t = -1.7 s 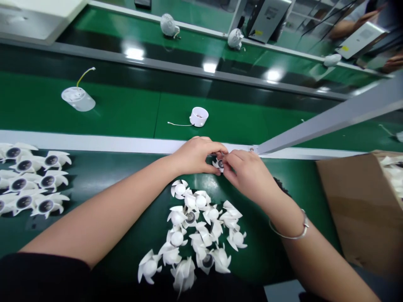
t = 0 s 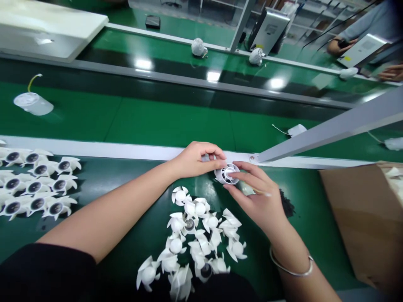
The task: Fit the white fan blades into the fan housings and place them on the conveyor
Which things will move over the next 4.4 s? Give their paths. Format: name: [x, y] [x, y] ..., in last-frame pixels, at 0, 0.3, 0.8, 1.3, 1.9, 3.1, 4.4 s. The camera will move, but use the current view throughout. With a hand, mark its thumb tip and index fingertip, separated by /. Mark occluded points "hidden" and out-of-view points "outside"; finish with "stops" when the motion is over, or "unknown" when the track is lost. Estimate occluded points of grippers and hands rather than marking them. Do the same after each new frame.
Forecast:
white fan housing with wire: [229, 174] [225, 173] [224, 175] [228, 172] [222, 139] stops
white fan housing with wire: [297, 131] [297, 131] [297, 131] [297, 131] [297, 131] [297, 131] [241, 150]
white fan blade: [190, 207] [190, 207] [190, 207] [197, 198] [206, 186] [211, 178] [213, 177]
left hand: [225, 165]/[226, 162] [223, 168]/[226, 166] [223, 167]/[224, 166] [221, 209]/[218, 183] [207, 201]/[218, 197] [209, 186]/[216, 179] [214, 168]/[222, 151]
right hand: [229, 183]/[229, 176] [227, 181]/[224, 174] [226, 182]/[224, 174] [225, 178]/[227, 161] [276, 207]/[273, 205] [217, 178]/[218, 181] [231, 151]/[241, 145]

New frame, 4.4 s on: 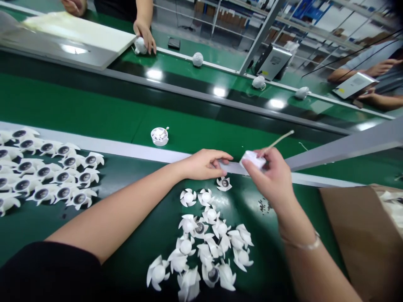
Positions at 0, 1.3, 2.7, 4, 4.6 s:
white fan housing with wire: [253, 160] [245, 185] [158, 117] stops
white fan housing with wire: [394, 171] [394, 171] [394, 171] [249, 142] [229, 177]
white fan blade: [205, 197] [205, 197] [220, 181] [218, 180] [215, 180]
left hand: [226, 175]/[233, 160] [226, 186]/[218, 178] [217, 190]/[224, 177] [216, 189]/[222, 177] [224, 162]/[221, 162]
right hand: [242, 161]/[252, 156] [234, 184]/[231, 171] [243, 194]/[243, 197] [252, 151]/[254, 131] [228, 188]/[230, 177]

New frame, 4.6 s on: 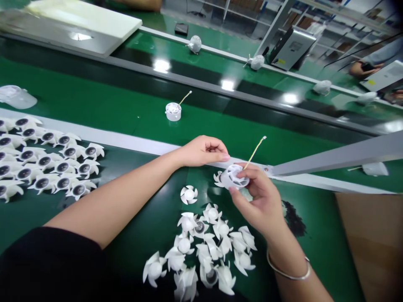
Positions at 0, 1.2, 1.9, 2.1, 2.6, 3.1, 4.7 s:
white fan housing with wire: [234, 177] [9, 70] stops
white fan housing with wire: [375, 169] [375, 169] [375, 169] [375, 169] [375, 169] [375, 169] [318, 219]
white fan blade: [189, 195] [196, 195] [230, 186] [229, 185] [230, 187] stops
left hand: [230, 160]/[226, 159] [187, 199]/[205, 187] [229, 196]/[237, 197] [227, 196]/[239, 188] [224, 192]/[235, 182] [225, 192]/[234, 183] [234, 185]/[239, 172]
right hand: [233, 188]/[235, 177] [289, 181]/[292, 165] [281, 216]/[277, 213] [278, 211]/[278, 215] [236, 190]/[235, 192] [235, 195]/[231, 192] [312, 215]/[321, 202]

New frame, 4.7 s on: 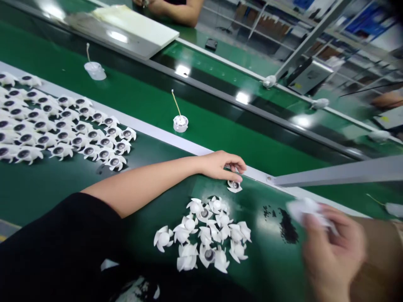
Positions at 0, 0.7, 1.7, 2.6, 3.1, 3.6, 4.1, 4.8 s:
white fan housing with wire: [307, 211] [224, 180] [237, 120] stops
white fan housing with wire: [395, 209] [395, 209] [395, 209] [395, 209] [395, 209] [371, 197] [350, 187] [252, 181]
white fan blade: [216, 205] [216, 205] [227, 187] [235, 188] [233, 189] [234, 188] [235, 185] hidden
left hand: [240, 181]/[246, 172] [236, 178]/[240, 180] [230, 199]/[235, 196] [233, 187]/[240, 184] [235, 192]/[237, 186] [236, 195]/[241, 187] [237, 192]/[244, 184] [243, 180]/[245, 180]
right hand: [303, 216]/[313, 207] [233, 191]/[237, 187] [275, 224]/[268, 220] [247, 192]/[245, 195] [238, 190]/[237, 192] [298, 195]/[296, 190] [334, 192]/[353, 192] [241, 195]/[237, 188]

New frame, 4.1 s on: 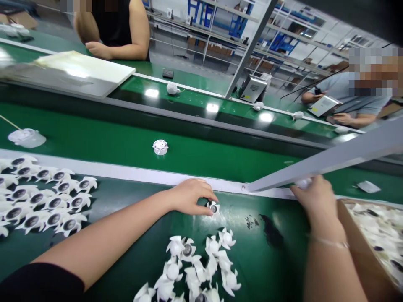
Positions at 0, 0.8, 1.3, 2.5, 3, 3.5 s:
white fan housing with wire: [303, 182] [218, 209] [227, 179] [123, 147] stops
left hand: [214, 217]/[220, 205] [217, 202]/[220, 201] [210, 184]/[213, 178] [210, 193]/[211, 188] [209, 193]/[210, 190] [211, 195]/[211, 193]
right hand: [296, 187]/[310, 183] [220, 218]/[215, 211] [222, 187]/[224, 171] outside unknown

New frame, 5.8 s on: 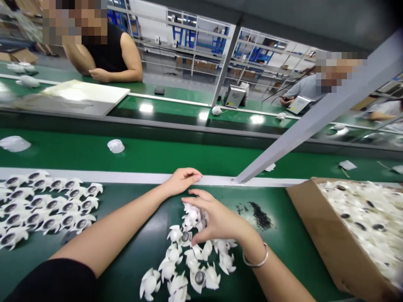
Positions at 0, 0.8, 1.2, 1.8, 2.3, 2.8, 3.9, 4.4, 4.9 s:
white fan housing with wire: [270, 167] [270, 167] [270, 167] [270, 167] [270, 167] [225, 164] [206, 190] [206, 191] [219, 157]
white fan blade: hidden [194, 195] [199, 185] [200, 187] [197, 187] [199, 188] hidden hidden hidden
white fan blade: hidden hidden [182, 212] [182, 212] [182, 212] [182, 212] [182, 212] [182, 212] [195, 204]
left hand: [201, 177]/[202, 178] [201, 199]/[208, 202] [204, 192]/[207, 183] [199, 197]/[207, 180] [198, 196]/[207, 176] [199, 199]/[207, 180] [203, 187]/[205, 184] [202, 190]/[200, 184] [200, 211]/[200, 210]
right hand: [193, 245]/[184, 202] [251, 217]/[248, 216] [246, 214]/[243, 216] [208, 194]/[207, 198] [202, 188]/[202, 190] [220, 174]/[213, 162] [206, 197]/[203, 194] [207, 193]/[206, 190] [251, 217]/[248, 217]

